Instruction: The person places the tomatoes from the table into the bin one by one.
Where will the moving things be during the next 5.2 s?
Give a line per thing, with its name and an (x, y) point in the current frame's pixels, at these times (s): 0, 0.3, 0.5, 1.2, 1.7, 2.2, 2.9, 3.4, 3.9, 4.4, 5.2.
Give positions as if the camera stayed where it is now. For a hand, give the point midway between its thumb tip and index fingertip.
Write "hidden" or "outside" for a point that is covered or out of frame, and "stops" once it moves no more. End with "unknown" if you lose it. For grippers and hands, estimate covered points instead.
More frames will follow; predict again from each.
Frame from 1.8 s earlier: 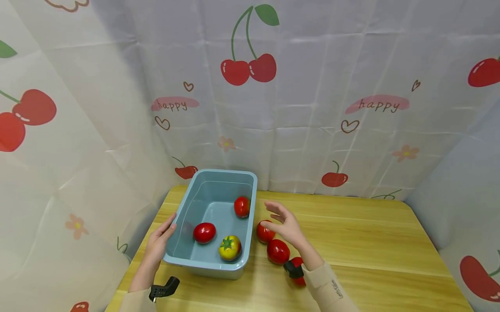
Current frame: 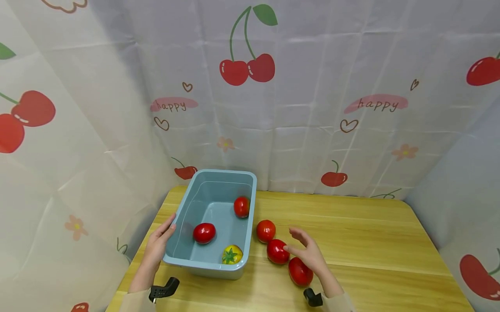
red tomato: (300, 271) (300, 271) (300, 271) (300, 271) (299, 271) (298, 271) (298, 263) (297, 256) (291, 246) (283, 234) (264, 221)
right hand: (289, 237) (292, 240) (293, 243) (293, 250) (293, 253) (293, 252) (293, 244) (291, 238) (286, 229) (278, 218) (258, 205)

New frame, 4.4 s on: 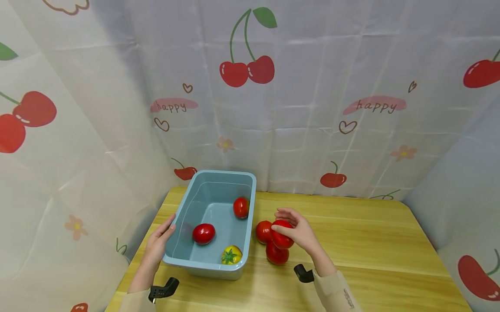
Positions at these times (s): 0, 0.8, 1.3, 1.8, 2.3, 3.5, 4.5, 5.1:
red tomato: (282, 234) (263, 221) (249, 223) (242, 225) (231, 233) (217, 244) stops
right hand: (277, 218) (258, 206) (244, 207) (235, 210) (232, 213) (249, 211) (263, 216) (266, 224)

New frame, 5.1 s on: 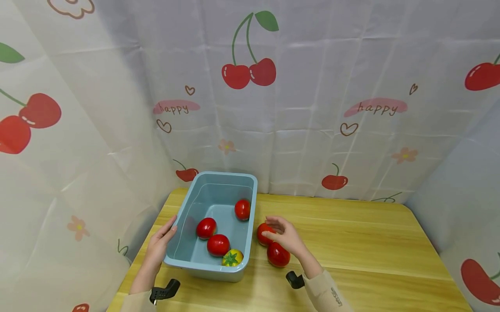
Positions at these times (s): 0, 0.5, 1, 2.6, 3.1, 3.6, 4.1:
red tomato with yellow top: (278, 254) (278, 254) (278, 254) (282, 253) (282, 246) (279, 233) (276, 226)
right hand: (267, 225) (268, 232) (270, 239) (276, 245) (276, 238) (275, 226) (272, 219)

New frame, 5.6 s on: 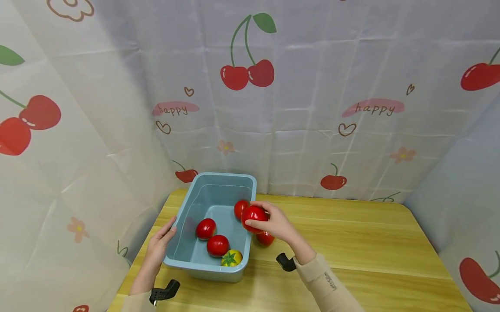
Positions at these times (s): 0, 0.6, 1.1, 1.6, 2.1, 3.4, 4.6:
red tomato with yellow top: (255, 219) (244, 220) (240, 221) (227, 226) stops
right hand: (252, 212) (241, 213) (238, 214) (240, 215) (245, 210) (260, 206) (259, 215)

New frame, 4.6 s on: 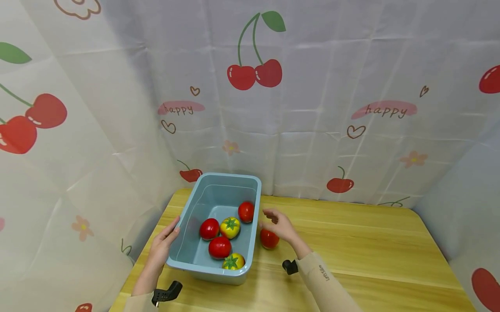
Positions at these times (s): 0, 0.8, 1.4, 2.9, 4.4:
orange-red tomato: (270, 237) (269, 236) (272, 237) (274, 225) (265, 217)
right hand: (263, 218) (265, 229) (268, 231) (269, 220) (262, 210)

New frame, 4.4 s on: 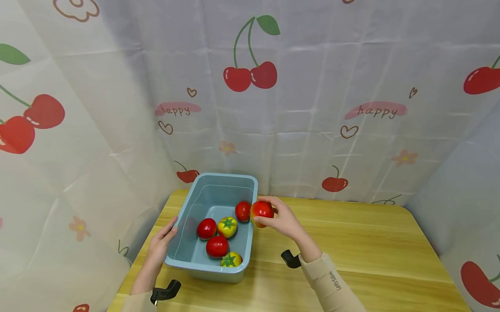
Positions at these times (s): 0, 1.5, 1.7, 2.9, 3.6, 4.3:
orange-red tomato: (262, 214) (246, 219) (245, 219) (231, 238) (238, 243) (238, 243)
right hand: (258, 208) (241, 212) (240, 213) (235, 219) (239, 218) (247, 215)

